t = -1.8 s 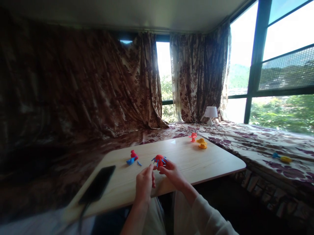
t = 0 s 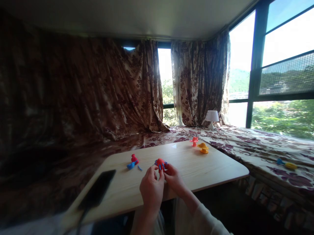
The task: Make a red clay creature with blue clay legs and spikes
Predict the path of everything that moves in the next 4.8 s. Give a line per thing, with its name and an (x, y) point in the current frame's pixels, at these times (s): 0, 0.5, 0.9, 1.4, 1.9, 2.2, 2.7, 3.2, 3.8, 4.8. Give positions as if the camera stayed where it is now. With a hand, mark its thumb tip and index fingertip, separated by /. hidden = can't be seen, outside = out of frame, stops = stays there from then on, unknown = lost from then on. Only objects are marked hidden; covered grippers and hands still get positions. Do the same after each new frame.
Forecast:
left hand: (159, 171)/(158, 170) (160, 170)/(158, 169) (159, 169)/(158, 169) (158, 170)/(159, 171) (157, 175)/(154, 171) (159, 178)/(160, 175) (158, 173)/(156, 171) (158, 175)/(160, 175) (158, 171)/(159, 172) (154, 173)/(153, 168)

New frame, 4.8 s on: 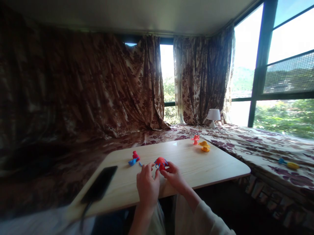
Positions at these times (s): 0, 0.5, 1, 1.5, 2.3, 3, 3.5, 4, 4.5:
left hand: (155, 170)/(155, 165) (153, 169)/(155, 166) (159, 173)/(160, 171) (159, 171)/(159, 169) (158, 168)/(159, 168) (163, 173)/(165, 172) (160, 171)/(160, 170) (159, 170)/(158, 167) (158, 169)/(159, 166)

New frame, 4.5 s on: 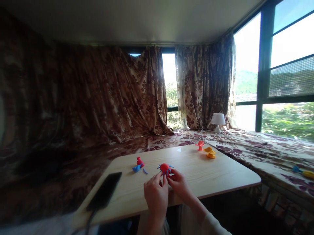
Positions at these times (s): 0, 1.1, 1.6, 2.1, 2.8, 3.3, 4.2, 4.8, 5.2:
left hand: (163, 176)/(164, 173) (165, 181)/(165, 179) (163, 173)/(167, 161) (165, 172)/(169, 163) (161, 174)/(160, 173) (167, 171)/(167, 170) (166, 171)/(168, 174) (163, 170)/(164, 172) (162, 171)/(165, 170)
right hand: (163, 176)/(163, 171) (165, 176)/(167, 173) (165, 176)/(166, 173) (165, 177)/(166, 173) (166, 172)/(166, 172) (165, 174)/(165, 170) (170, 167)/(169, 166) stops

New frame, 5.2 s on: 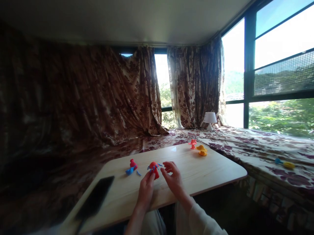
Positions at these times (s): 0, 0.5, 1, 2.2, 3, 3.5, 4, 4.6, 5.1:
right hand: (162, 168)/(162, 165) (163, 168)/(161, 168) (165, 166)/(161, 170) (163, 166)/(163, 172) (165, 166)/(162, 167) (162, 170)/(162, 169) (161, 171)/(162, 167) (160, 177)/(158, 176) (160, 174)/(160, 173)

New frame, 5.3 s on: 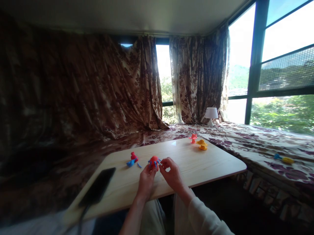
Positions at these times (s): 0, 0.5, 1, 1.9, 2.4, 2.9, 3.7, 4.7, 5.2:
left hand: (157, 166)/(156, 161) (158, 166)/(157, 162) (156, 165)/(157, 163) (157, 166)/(159, 169) (156, 166)/(159, 166) (158, 165)/(160, 166) (158, 167)/(156, 161) (156, 166)/(160, 164) (158, 165)/(161, 166)

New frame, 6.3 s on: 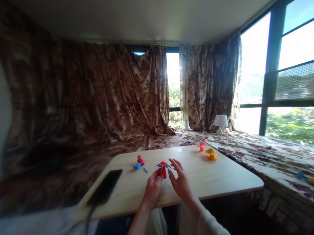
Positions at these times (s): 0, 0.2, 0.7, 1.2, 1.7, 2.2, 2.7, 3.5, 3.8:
right hand: (171, 171)/(169, 159) (171, 170)/(167, 160) (171, 170)/(167, 162) (171, 169)/(167, 163) (171, 173)/(167, 160) (168, 172)/(170, 168) (170, 170)/(168, 171) (171, 170)/(169, 171) (175, 168)/(172, 165)

